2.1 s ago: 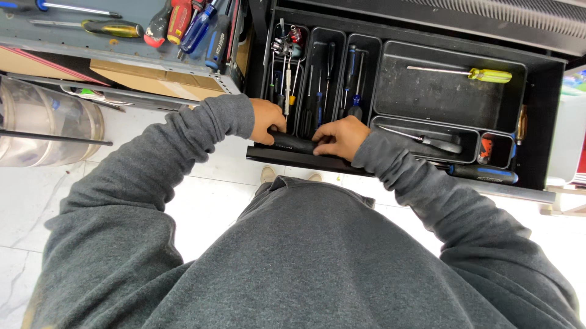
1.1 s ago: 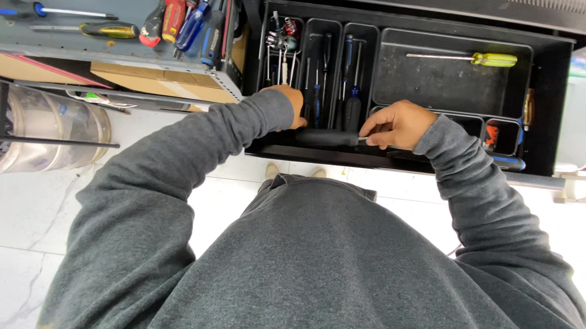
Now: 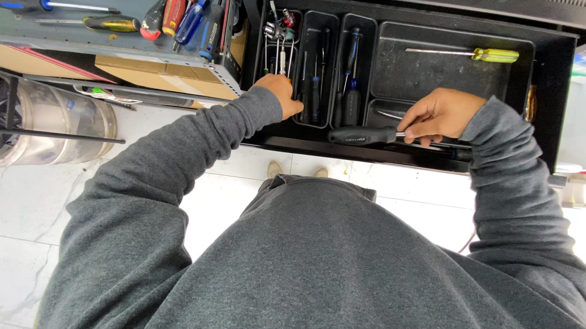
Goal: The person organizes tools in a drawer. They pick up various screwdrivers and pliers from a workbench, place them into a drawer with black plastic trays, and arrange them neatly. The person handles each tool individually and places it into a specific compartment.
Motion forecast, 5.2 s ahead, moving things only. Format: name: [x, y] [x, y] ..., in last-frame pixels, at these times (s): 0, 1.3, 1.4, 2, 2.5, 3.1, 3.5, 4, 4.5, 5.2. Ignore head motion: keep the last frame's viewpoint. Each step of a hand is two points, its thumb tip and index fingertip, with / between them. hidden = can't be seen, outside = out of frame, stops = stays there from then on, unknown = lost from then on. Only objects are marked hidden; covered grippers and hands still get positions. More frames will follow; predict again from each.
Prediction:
large black-handled screwdriver: [392, 135] [419, 142] [415, 139] [424, 127] [323, 137] [316, 135] [311, 136] [300, 135] [298, 146] [308, 136]
left hand: [301, 103]/[277, 108] [303, 101]/[279, 104] [303, 101]/[280, 104] [303, 94]/[281, 99] [302, 95]/[281, 94] [296, 102]/[281, 105] [295, 103]/[280, 110] [292, 101]/[276, 106] [266, 158]/[262, 149] [265, 153]/[272, 127]
right hand: [408, 136]/[398, 135] [434, 147]/[426, 145] [431, 141]/[421, 140] [438, 130]/[429, 130] [336, 143]/[327, 136] [317, 153]/[317, 134] [311, 163]/[315, 138] [278, 162]/[272, 136] [287, 158]/[276, 130] [277, 118]/[279, 102]

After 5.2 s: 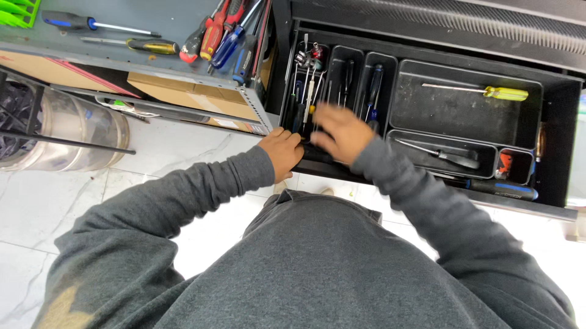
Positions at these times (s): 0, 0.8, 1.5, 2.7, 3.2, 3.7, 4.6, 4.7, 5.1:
left hand: [290, 173]/[299, 148] [292, 159]/[299, 147] [291, 168]/[297, 151] [290, 158]/[301, 140] [294, 167]/[297, 150] [297, 154]/[295, 155] [329, 167]/[316, 125] [328, 166]/[315, 127] [328, 169]/[318, 133]
right hand: [308, 141]/[310, 126] [303, 129]/[323, 72] [305, 127]/[325, 71] [313, 157]/[316, 143] [307, 151]/[310, 143] [304, 145]/[312, 141] [318, 113]/[325, 70] [317, 115]/[324, 70] [315, 125]/[326, 74]

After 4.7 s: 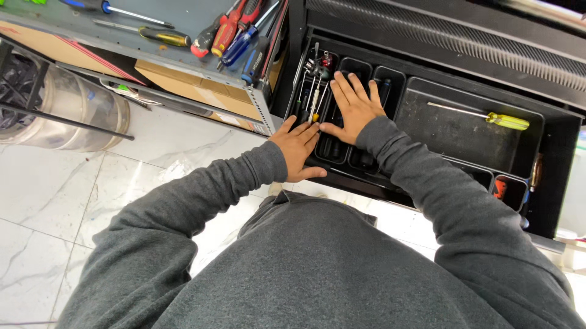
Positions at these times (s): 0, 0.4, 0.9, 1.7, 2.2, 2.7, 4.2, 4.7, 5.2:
black-and-yellow striped nut driver: hidden hidden hidden hidden hidden hidden outside outside [161, 7]
left hand: [326, 175]/[317, 135] [326, 178]/[319, 142] [331, 169]/[328, 130] [342, 152]/[358, 122] [344, 168]/[368, 137] [310, 158]/[333, 127] outside outside outside/[163, 1]
right hand: [320, 124]/[332, 80] [317, 134]/[333, 84] [364, 141]/[398, 101] [423, 168]/[435, 141] [413, 186]/[429, 143] [382, 182]/[383, 140] [244, 85]/[250, 77] [156, 76]/[164, 71] outside/[177, 18]

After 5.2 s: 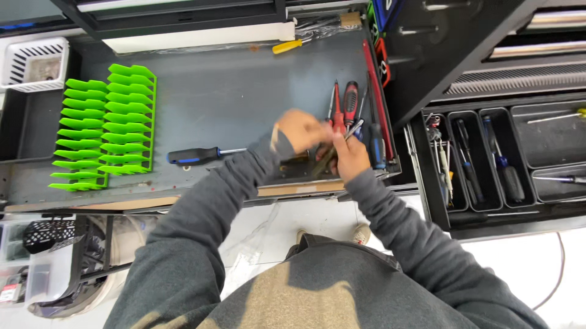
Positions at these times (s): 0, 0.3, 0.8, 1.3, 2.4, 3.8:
black-and-yellow striped nut driver: [336, 149] [329, 197] [339, 184] [332, 180] outside outside
yellow-handled nut driver: [300, 42] [302, 42] [312, 68] [325, 168] outside outside
left hand: [331, 136]/[322, 141] [293, 59]/[285, 42] [304, 88]/[299, 86] [319, 189]/[317, 182] outside outside
right hand: [335, 134]/[329, 149] [323, 176]/[316, 190] [330, 185]/[331, 168] [320, 173]/[323, 165] outside outside

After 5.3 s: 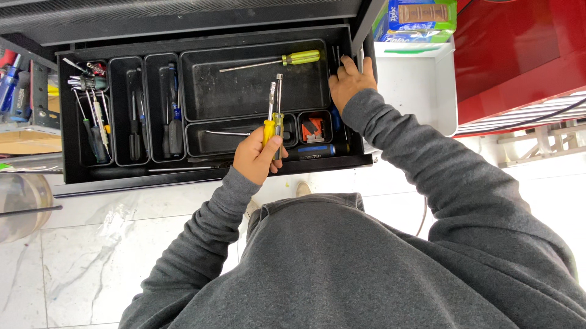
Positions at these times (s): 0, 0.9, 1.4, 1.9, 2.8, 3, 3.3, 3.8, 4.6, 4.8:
black-and-yellow striped nut driver: [278, 117] [277, 116] [279, 115] [333, 88] [345, 96] stops
yellow-handled nut driver: [269, 122] [267, 121] [269, 120] [275, 120] [291, 133] [310, 100] [345, 65] [339, 72] [333, 79] [333, 79]
amber-handled nut driver: hidden [345, 59] [334, 64] stops
left hand: [276, 137]/[282, 141] [274, 138]/[279, 142] [274, 136]/[280, 142] [275, 134]/[285, 131] [287, 147]/[296, 139] [271, 140]/[281, 118] [272, 136]/[276, 118] [273, 138]/[277, 119] [244, 132]/[251, 123] [191, 130]/[193, 124]
right hand: [345, 96]/[338, 82] [329, 75]/[342, 55] [335, 70]/[337, 62] [322, 88]/[325, 93] [305, 126]/[290, 123] [310, 113]/[310, 110] [337, 76]/[347, 65] [336, 84]/[342, 65] [325, 115]/[325, 112] [335, 149]/[333, 140]

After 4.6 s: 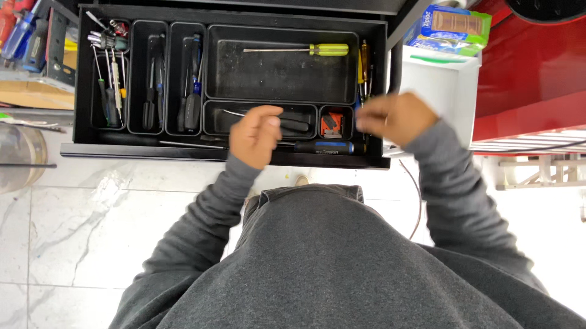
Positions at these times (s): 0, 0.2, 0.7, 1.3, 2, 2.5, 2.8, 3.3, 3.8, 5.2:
long black-and-blue screwdriver: [297, 147] [296, 147] [294, 146] [293, 145] [279, 141] [273, 136] [271, 137] [275, 138] [278, 139] hidden
left hand: [270, 119]/[279, 110] [215, 109]/[219, 102] [196, 103]/[197, 101] [196, 104]/[197, 102] [134, 100]/[139, 94] [143, 107]/[153, 100] [159, 114]/[169, 110] [145, 95]/[152, 91] [114, 72]/[121, 71] outside
right hand: [354, 114]/[353, 111] [355, 149]/[354, 140] [350, 148]/[350, 141] [339, 149]/[340, 138] [328, 146]/[333, 139] [315, 140]/[330, 137] [298, 139]/[333, 135] [301, 140]/[334, 139] [303, 143]/[338, 139] outside

